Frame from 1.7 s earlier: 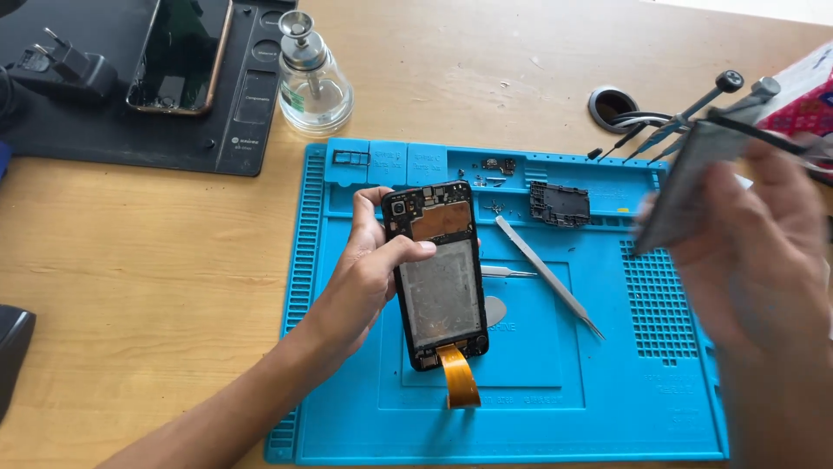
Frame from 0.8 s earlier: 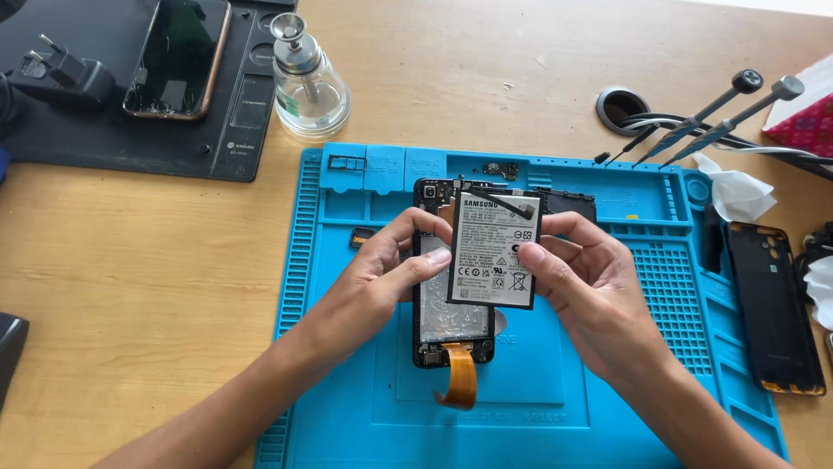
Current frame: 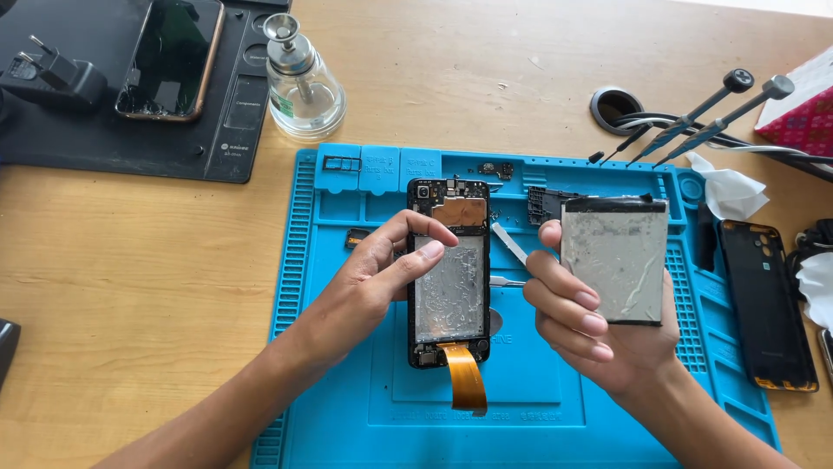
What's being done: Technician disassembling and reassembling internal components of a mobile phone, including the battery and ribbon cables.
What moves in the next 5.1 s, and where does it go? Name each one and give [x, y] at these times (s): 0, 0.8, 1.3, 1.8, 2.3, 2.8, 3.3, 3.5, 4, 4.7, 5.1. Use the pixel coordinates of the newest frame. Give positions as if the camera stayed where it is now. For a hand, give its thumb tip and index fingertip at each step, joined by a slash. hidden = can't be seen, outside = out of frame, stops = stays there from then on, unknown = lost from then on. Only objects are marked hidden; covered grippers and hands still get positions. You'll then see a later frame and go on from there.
opened phone chassis with orange ribbon cable: [449, 272] [447, 274] [447, 283] [450, 339] [460, 378] stops
Samsung phone battery: [614, 261] [538, 269] [516, 254] [546, 242] [529, 270] [537, 260] [538, 254] [545, 251] [544, 250] [525, 262] [479, 298]
metal tweezers: [497, 281] [497, 281] [497, 281] [497, 281] [497, 281] [497, 281] [497, 281] [497, 281] [437, 277] [437, 268] [437, 266]
left hand: [433, 247]/[455, 245] [431, 241]/[453, 249] [437, 264]/[443, 208] [454, 308]/[461, 240] [466, 345]/[467, 287] [463, 341]/[469, 276] [463, 339]/[464, 268] [397, 287]/[410, 267] [409, 287]/[401, 284] [399, 270]/[399, 267] [430, 257]/[454, 227]
right hand: [606, 233]/[555, 237] [560, 244]/[531, 255] [554, 249]/[538, 246] [585, 234]/[565, 225] [568, 255]/[546, 246] [577, 248]/[554, 241] [579, 244]/[563, 246] [585, 240]/[565, 238] [583, 240]/[565, 235] [563, 250]/[551, 247] [506, 286]/[487, 287]

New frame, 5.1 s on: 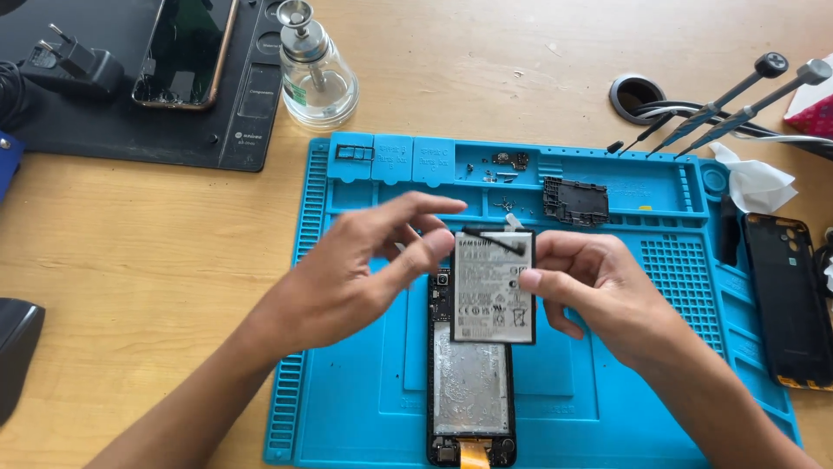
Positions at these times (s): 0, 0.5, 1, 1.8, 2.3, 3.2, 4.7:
Samsung phone battery: [493, 287] [477, 367] [478, 371] [475, 367] [474, 368] [472, 381] [469, 372]
metal tweezers: [515, 224] [515, 224] [515, 224] [579, 243] [550, 246] [521, 279] [613, 205]
left hand: [447, 242]/[470, 213] [466, 356]/[485, 335] [465, 358]/[482, 344] [466, 361]/[479, 339] [464, 363]/[479, 325] [453, 378]/[463, 343] [455, 346]/[445, 309]
right hand: [522, 274]/[502, 276] [512, 380]/[495, 367] [520, 384]/[487, 365] [588, 262]/[589, 280] [540, 274]/[535, 282] [504, 348]/[533, 334] [639, 173]/[582, 221]

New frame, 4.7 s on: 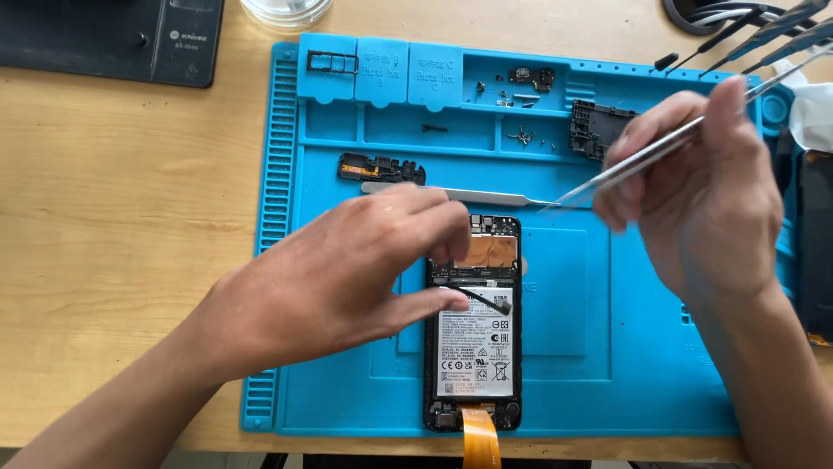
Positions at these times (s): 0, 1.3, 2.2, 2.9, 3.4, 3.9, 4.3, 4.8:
metal tweezers: [677, 137] [613, 205] [659, 271] [640, 268] [635, 268] [632, 287] [638, 295] [647, 296]
left hand: [461, 312]/[450, 269] [459, 297]/[444, 284] [461, 283]/[454, 293] stops
right hand: [731, 90]/[630, 159] [548, 222]/[535, 236] [550, 267]/[560, 268] [538, 262]/[555, 272] [536, 263]/[554, 271] [530, 280]/[535, 274] [528, 288]/[540, 282] [533, 286]/[540, 282]

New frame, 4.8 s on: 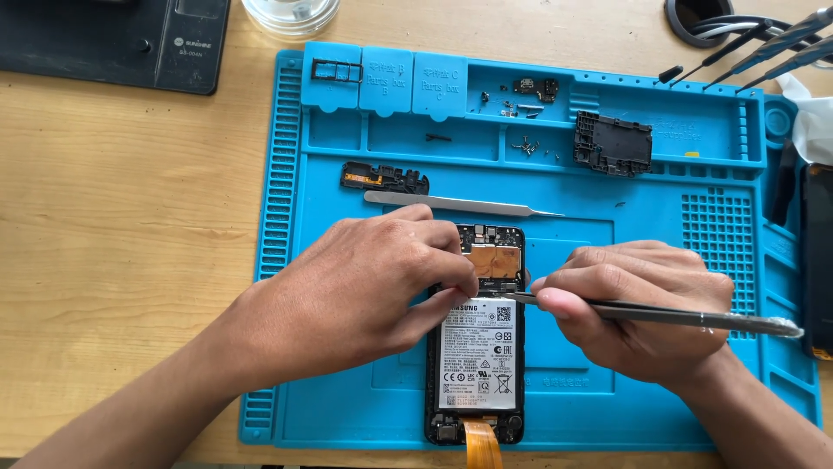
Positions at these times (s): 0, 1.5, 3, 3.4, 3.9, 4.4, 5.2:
metal tweezers: [656, 314] [645, 322] [636, 317] [655, 320] [640, 310] [640, 296] [644, 299]
right hand: [540, 300]/[546, 295] [534, 301]/[548, 300] [533, 297]/[556, 300] [542, 297]/[558, 302] [539, 293]/[559, 299] [542, 281]/[563, 289] [542, 285]/[562, 292]

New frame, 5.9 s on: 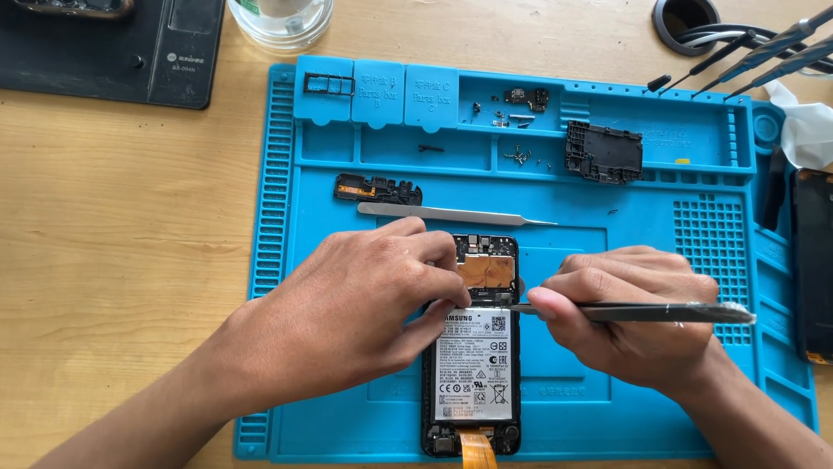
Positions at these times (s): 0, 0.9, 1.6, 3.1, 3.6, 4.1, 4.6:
metal tweezers: [634, 311] [657, 309] [641, 318] [632, 308] [616, 307] [628, 323] [630, 312]
left hand: [458, 307]/[456, 316] [458, 310]/[461, 313] [459, 307]/[456, 315] [445, 309]/[460, 310] [452, 301]/[432, 294] [458, 312]/[410, 310] [462, 295]/[409, 306]
right hand: [531, 304]/[548, 303] [551, 286]/[566, 305] [536, 298]/[556, 307] [534, 299]/[553, 302] [528, 300]/[554, 303] [535, 304]/[556, 309] [541, 295]/[565, 304]

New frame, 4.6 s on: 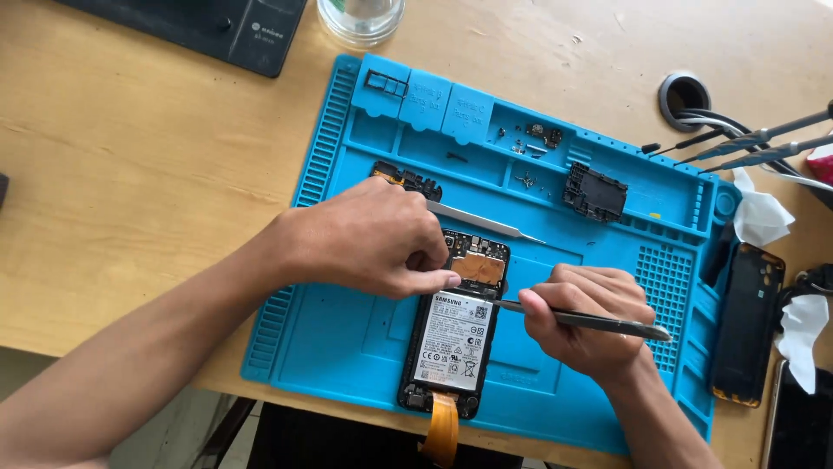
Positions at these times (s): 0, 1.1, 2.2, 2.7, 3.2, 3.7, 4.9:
metal tweezers: [583, 320] [596, 333] [574, 331] [588, 321] [587, 333] [594, 325] [589, 334]
right hand: [520, 295]/[535, 307] [551, 314]/[536, 307] [507, 319]/[506, 303] [544, 310]/[530, 303] [516, 313]/[515, 305] [522, 303]/[521, 300] [512, 304]/[514, 304]

